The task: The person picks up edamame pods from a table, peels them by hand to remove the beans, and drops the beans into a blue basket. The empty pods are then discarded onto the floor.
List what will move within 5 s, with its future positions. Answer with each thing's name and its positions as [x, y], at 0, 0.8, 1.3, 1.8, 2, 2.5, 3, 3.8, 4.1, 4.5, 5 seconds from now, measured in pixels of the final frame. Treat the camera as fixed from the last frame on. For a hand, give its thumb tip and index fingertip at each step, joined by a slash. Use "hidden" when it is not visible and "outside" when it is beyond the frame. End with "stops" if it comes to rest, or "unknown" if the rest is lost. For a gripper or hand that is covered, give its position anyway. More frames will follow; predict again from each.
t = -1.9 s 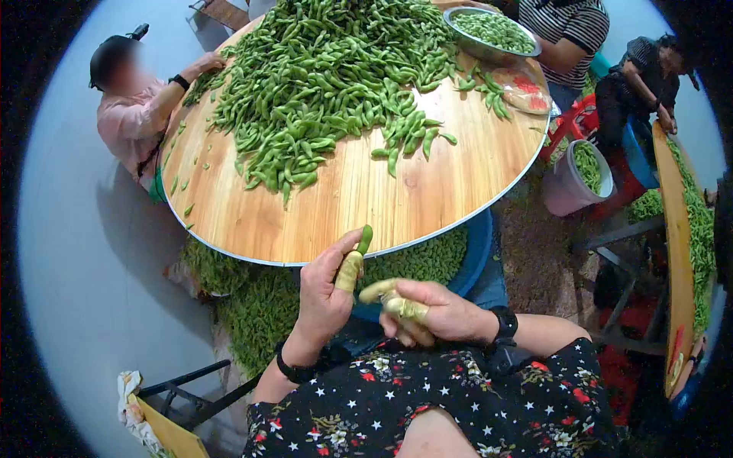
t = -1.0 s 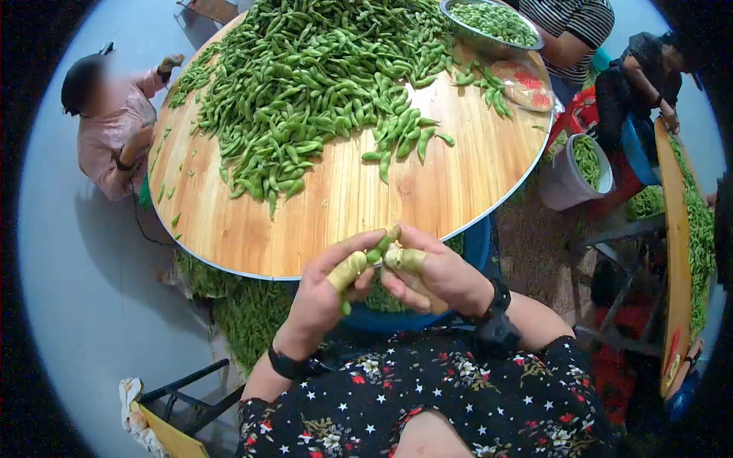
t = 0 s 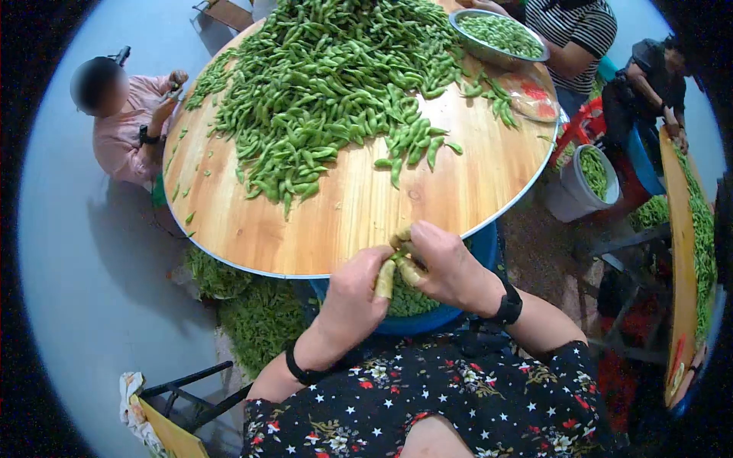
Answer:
small wooden-handled knife: [410, 254] [406, 268] [404, 277] [406, 265] [414, 273] [434, 294] [418, 267] [437, 265] [438, 252] [446, 253] [428, 273]
green edamame pod: hidden [310, 191] [374, 247] [383, 261] [387, 269] [397, 278] [403, 262] hidden hidden hidden hidden
green edamame pod: hidden hidden hidden hidden hidden hidden hidden hidden hidden [351, 123] [404, 236]
left hand: [389, 268]/[391, 251] [307, 205]/[306, 191] [364, 259]/[368, 245] [372, 274]/[375, 261] [374, 282]/[380, 268] [375, 291]/[386, 277] [386, 284]/[393, 270] [322, 148]/[324, 129] [315, 97]/[320, 90] [346, 136]/[345, 125] [388, 251]/[403, 220]
right hand: [402, 263]/[401, 239] [417, 283]/[414, 273] [397, 262]/[388, 258] [402, 277]/[399, 256] [408, 283]/[404, 267] [404, 275]/[396, 285] [409, 270]/[405, 259] [430, 278]/[425, 267] [430, 256]/[422, 248] [428, 227]/[405, 219] [420, 247]/[404, 240]

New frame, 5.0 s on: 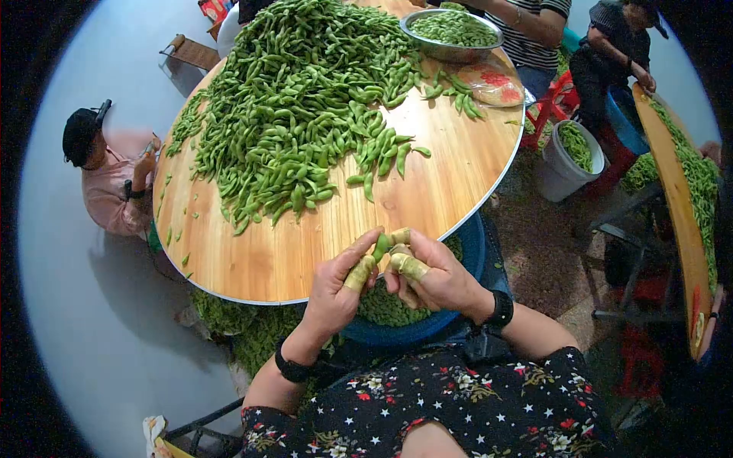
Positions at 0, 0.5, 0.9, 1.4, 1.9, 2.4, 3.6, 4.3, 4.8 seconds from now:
small wooden-handled knife: [409, 278] [411, 298] [407, 295] [393, 255] hidden hidden [388, 260] [420, 284] [407, 252]
green edamame pod: [380, 246] [375, 263] [368, 248] [371, 262] [378, 285] hidden hidden hidden hidden
green edamame pod: hidden hidden hidden hidden hidden hidden [362, 227] [383, 251] [384, 259]
left hand: [368, 263]/[378, 231] [361, 269]/[376, 244] [360, 265]/[362, 246] [357, 275]/[362, 258] [366, 314]/[373, 285] [294, 156]/[291, 154] [353, 251]/[357, 221] [375, 273]/[372, 244] [373, 274]/[371, 256]
right hand: [396, 255]/[381, 250] [384, 261]/[370, 263] [376, 251]/[367, 259] [374, 270]/[383, 249] [393, 287]/[390, 275] [398, 290]/[395, 279] [376, 240]/[366, 240] [391, 253]/[383, 261] [389, 271]/[397, 248]

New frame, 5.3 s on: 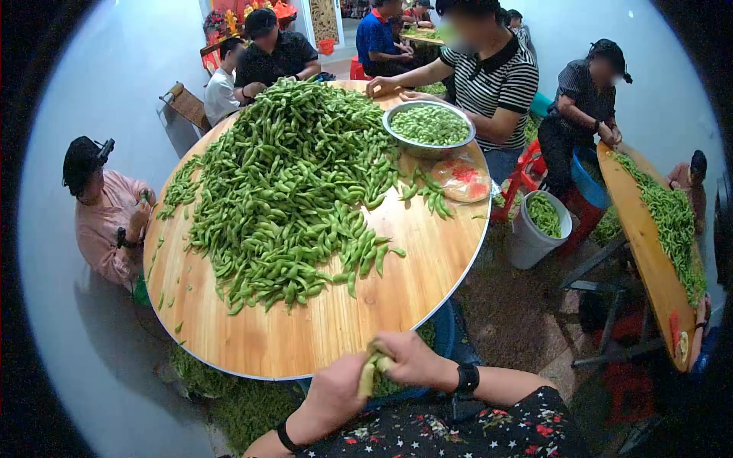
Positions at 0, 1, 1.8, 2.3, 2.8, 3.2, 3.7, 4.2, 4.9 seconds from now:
small wooden-handled knife: hidden hidden hidden [391, 353] [405, 361] [409, 345] [389, 352] [403, 367] [400, 367]
green edamame pod: hidden [365, 357] [367, 351] [349, 377] hidden hidden hidden hidden hidden
green edamame pod: hidden hidden hidden hidden hidden [355, 260] [367, 323] [368, 342] [371, 336]
left hand: [373, 377]/[368, 355] [366, 373]/[364, 367] [361, 367]/[357, 365] [348, 392]/[343, 381] [327, 233]/[337, 223] [349, 267]/[354, 257] [359, 340]/[361, 315] [354, 350]/[368, 330] [361, 352]/[361, 341]
right hand: [379, 360]/[375, 351] [373, 368]/[365, 351] [371, 356]/[368, 348] [375, 367]/[375, 364] [391, 334]/[366, 345] [394, 327]/[376, 321] [381, 332]/[369, 334] [377, 340]/[367, 345] [378, 340]/[369, 344]

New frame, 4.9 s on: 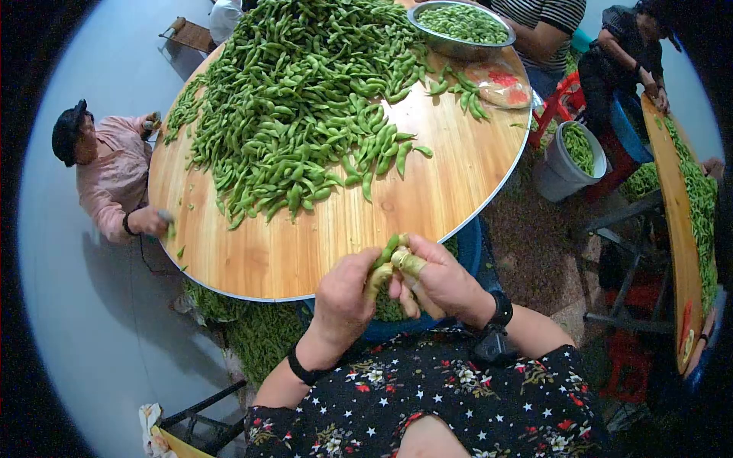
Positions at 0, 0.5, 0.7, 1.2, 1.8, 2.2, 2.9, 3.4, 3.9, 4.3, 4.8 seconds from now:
small wooden-handled knife: [419, 293] [403, 263] hidden hidden hidden hidden [400, 220] [404, 237] [405, 254] [412, 270] [421, 290]
green edamame pod: [386, 251] [377, 253] [380, 255] [386, 283] [349, 312] hidden hidden hidden hidden hidden hidden
green edamame pod: hidden hidden hidden hidden hidden hidden [343, 139] [383, 213] [381, 251] [376, 274] [382, 274]
left hand: [372, 271]/[373, 256] [363, 266]/[368, 259] [373, 277]/[373, 259] [373, 300]/[376, 284] [337, 319]/[347, 302] [298, 238]/[302, 220] [334, 146]/[336, 133] [370, 228]/[369, 210] [366, 269]/[368, 254] [369, 290]/[371, 274] [366, 285]/[373, 268]
right hand: [394, 256]/[383, 261] [390, 269]/[389, 264] [391, 267]/[391, 241] [398, 278]/[399, 266] [404, 291]/[396, 280] [383, 249]/[378, 238] [393, 218]/[375, 222] [396, 222]/[382, 219] [403, 264]/[404, 257] [402, 291]/[398, 272] [387, 272]/[386, 282]

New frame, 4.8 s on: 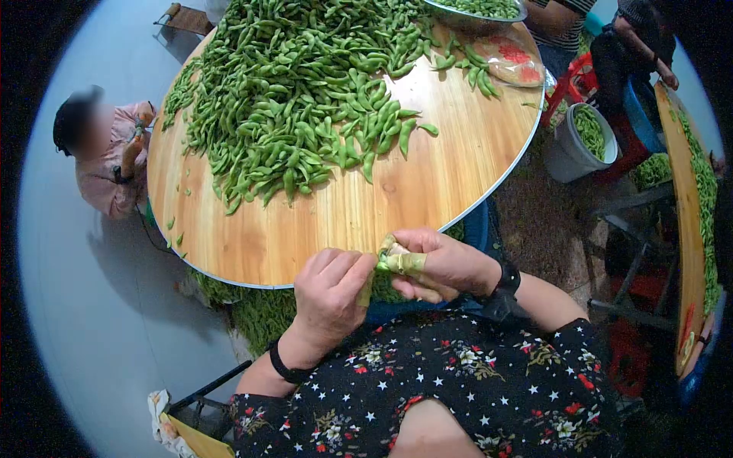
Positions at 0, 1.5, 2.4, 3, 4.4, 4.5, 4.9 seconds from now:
small wooden-handled knife: [424, 281] [388, 254] [397, 261] hidden [390, 241] [392, 243] [418, 279]
green edamame pod: hidden hidden hidden hidden [363, 209] [365, 211] [373, 253]
left hand: [365, 274]/[372, 257] [358, 259]/[357, 249] [354, 276]/[358, 258] [300, 312]/[296, 289] [350, 232]/[353, 206] [352, 233]/[354, 200] [356, 263]/[370, 235]
right hand: [387, 261]/[386, 271] [382, 266]/[392, 250] [377, 270]/[379, 264] [395, 284]/[392, 275] [382, 222]/[363, 211] [383, 225]/[364, 214] [384, 249]/[371, 251]

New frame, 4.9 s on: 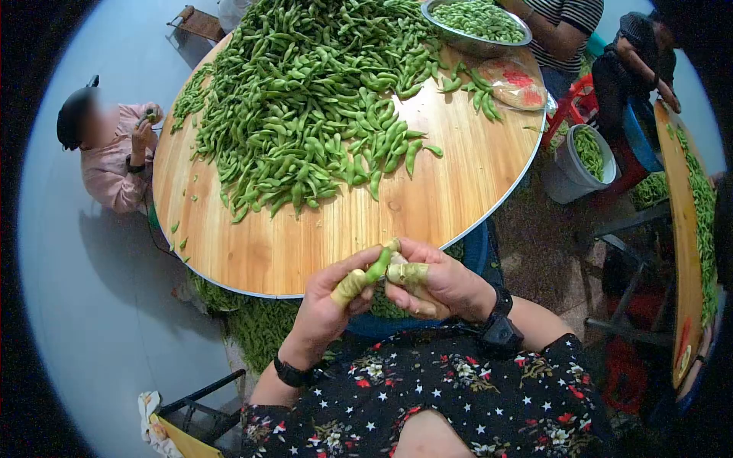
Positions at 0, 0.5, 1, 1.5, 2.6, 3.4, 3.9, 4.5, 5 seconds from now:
small wooden-handled knife: [420, 293] [407, 293] [404, 271] [404, 294] [394, 278] [389, 270] [371, 255] [413, 308] [422, 312]
green edamame pod: hidden hidden hidden hidden hidden hidden [344, 214] [372, 271] [384, 277]
left hand: [362, 276]/[376, 250] [372, 274]/[372, 260] [371, 308]/[380, 275] [389, 302]/[398, 285] [260, 179]/[264, 163] [268, 156]/[271, 124] [331, 233]/[346, 196] [351, 281]/[378, 264] [373, 291]/[373, 279]
right hand: [389, 264]/[376, 265] [386, 266]/[384, 273] [393, 286]/[397, 266] [401, 309]/[399, 296] [390, 290]/[396, 275] [377, 263]/[370, 250] [363, 229]/[352, 215] [385, 269]/[372, 276] [395, 288]/[390, 288]

